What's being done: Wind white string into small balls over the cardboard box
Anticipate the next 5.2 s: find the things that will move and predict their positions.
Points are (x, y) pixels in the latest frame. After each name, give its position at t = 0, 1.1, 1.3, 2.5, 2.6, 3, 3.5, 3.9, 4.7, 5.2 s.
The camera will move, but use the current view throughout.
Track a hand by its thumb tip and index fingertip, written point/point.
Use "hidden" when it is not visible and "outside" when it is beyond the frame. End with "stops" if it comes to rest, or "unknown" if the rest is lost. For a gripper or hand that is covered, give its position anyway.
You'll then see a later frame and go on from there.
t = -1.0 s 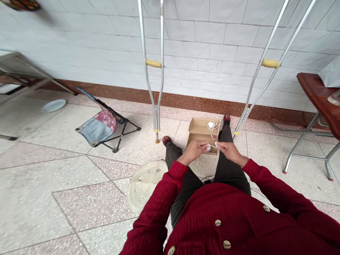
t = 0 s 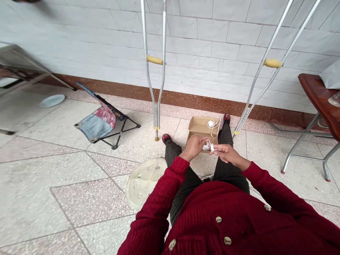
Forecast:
small hand-wound bundle of white string: (212, 148) (213, 141) (211, 147) (207, 153) (207, 154) (211, 139) (208, 139) (206, 134) (210, 123) (208, 141)
left hand: (208, 140)/(208, 146) (209, 144)/(210, 149) (208, 139)/(209, 145) (206, 149)/(206, 153) (206, 146)/(205, 152) (210, 153)/(209, 160) (206, 138)/(209, 141) (208, 147)/(207, 154) (207, 138)/(206, 144) (204, 136)/(204, 141)
right hand: (214, 152)/(208, 147) (213, 145)/(210, 142) (215, 156)/(207, 147) (211, 169)/(205, 150) (212, 171)/(204, 153) (212, 155)/(208, 135) (212, 154)/(204, 137) (207, 151)/(205, 133) (211, 141)/(207, 120) (214, 155)/(204, 142)

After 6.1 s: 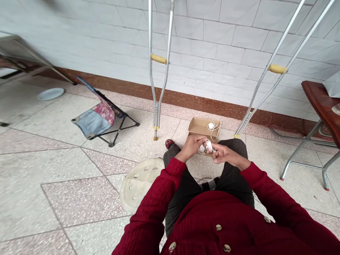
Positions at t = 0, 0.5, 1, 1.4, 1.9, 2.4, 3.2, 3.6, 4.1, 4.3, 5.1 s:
small hand-wound bundle of white string: (209, 146) (209, 143) (210, 144) (208, 147) (208, 151) (209, 153) (211, 154) (210, 152) (210, 152) (208, 158) (211, 158)
left hand: (207, 139)/(208, 145) (207, 143)/(210, 146) (209, 146)/(211, 153) (206, 147)/(208, 153) (206, 151)/(206, 153) (207, 151)/(208, 156) (208, 152)/(210, 160) (211, 156)/(212, 161) (206, 155)/(206, 159) (204, 154)/(206, 157) (209, 157)/(212, 159)
right hand: (214, 163)/(205, 146) (212, 157)/(205, 144) (212, 148)/(208, 151) (210, 148)/(207, 149) (209, 154)/(209, 155) (208, 154)/(209, 155) (212, 155)/(211, 152) (211, 150)/(211, 148) (208, 154)/(208, 152) (209, 159)/(208, 156) (212, 155)/(210, 159)

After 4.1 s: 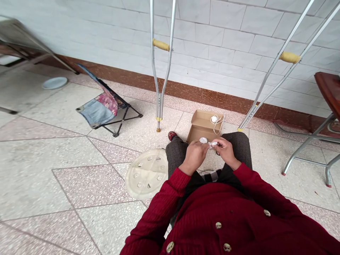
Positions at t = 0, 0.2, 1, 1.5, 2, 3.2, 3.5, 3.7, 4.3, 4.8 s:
small hand-wound bundle of white string: (213, 145) (211, 150) (215, 150) (217, 150) (214, 154) (219, 139) (213, 163) (214, 147) (213, 158) (209, 152)
left hand: (209, 147)/(209, 151) (207, 145)/(209, 149) (212, 149)/(215, 151) (216, 156)/(214, 163) (215, 148)/(212, 152) (215, 155)/(214, 161) (207, 148)/(207, 152) (212, 145)/(211, 148) (206, 146)/(206, 149) (207, 146)/(206, 152)
right hand: (212, 146)/(212, 144) (212, 151)/(211, 148) (215, 147)/(213, 152) (219, 149)/(217, 151) (213, 155)/(216, 154) (219, 140)/(221, 139) (217, 162)/(216, 160) (213, 150)/(217, 149) (213, 158)/(216, 157) (213, 152)/(212, 150)

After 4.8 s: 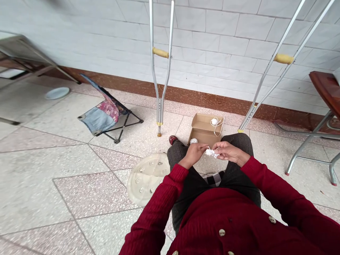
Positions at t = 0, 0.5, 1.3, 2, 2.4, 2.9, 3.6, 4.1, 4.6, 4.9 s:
small hand-wound bundle of white string: (211, 153) (213, 139) (215, 150) (214, 146) (214, 155) (217, 145) (219, 142) (216, 161) (216, 145) (212, 150)
left hand: (208, 147)/(208, 153) (216, 150)/(216, 155) (216, 143)/(213, 147) (214, 156)/(211, 164) (211, 156)/(209, 165) (215, 153)/(213, 160) (215, 151)/(213, 158) (213, 149)/(209, 153) (214, 150)/(215, 156) (208, 149)/(208, 154)
right hand: (215, 152)/(213, 151) (214, 140)/(215, 138) (215, 152)/(217, 148) (217, 147)/(218, 146) (218, 154)/(217, 154) (220, 144)/(222, 146) (221, 143)/(222, 143) (218, 160)/(220, 159) (218, 147)/(218, 144) (216, 152)/(213, 150)

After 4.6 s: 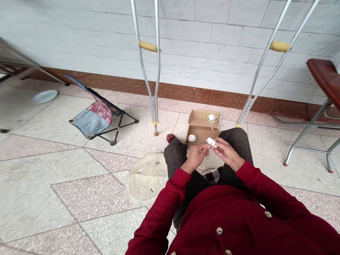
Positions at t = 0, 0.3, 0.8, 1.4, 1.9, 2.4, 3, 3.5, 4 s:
small hand-wound bundle of white string: (212, 142) (208, 147) (212, 136) (212, 148) (212, 133) (213, 151) (213, 141) (215, 129) (213, 147)
left hand: (210, 147)/(211, 154) (204, 146)/(205, 152) (211, 145)/(210, 151) (208, 136)/(208, 140) (210, 147)/(209, 154) (204, 134)/(203, 138) (205, 144)/(207, 149) (210, 138)/(209, 142) (209, 138)/(208, 141)
right hand: (214, 144)/(214, 141) (212, 150)/(208, 147) (212, 136)/(215, 137) (214, 149)/(215, 148) (214, 135)/(214, 131) (214, 151)/(214, 149) (215, 143)/(213, 141) (216, 130)/(218, 129) (215, 147)/(216, 146)

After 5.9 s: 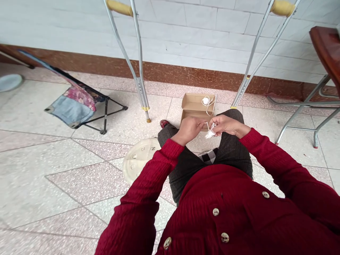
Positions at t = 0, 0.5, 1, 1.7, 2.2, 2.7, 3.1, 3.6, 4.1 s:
small hand-wound bundle of white string: (210, 133) (207, 115) (208, 127) (205, 129) (207, 117) (209, 135) (206, 121) (205, 123) (205, 125)
left hand: (205, 123)/(206, 126) (207, 128)/(207, 134) (204, 120)/(202, 123) (199, 124)/(202, 128) (208, 124)/(208, 126) (203, 125)/(203, 130) (206, 126)/(205, 127) (203, 129)/(203, 129) (201, 134)/(202, 137)
right hand: (211, 133)/(211, 129) (210, 114)/(212, 112) (207, 126)/(211, 124) (208, 128)/(208, 126) (208, 116)/(212, 115) (210, 133)/(211, 131) (209, 121)/(213, 122) (207, 128)/(207, 123) (206, 127)/(209, 125)

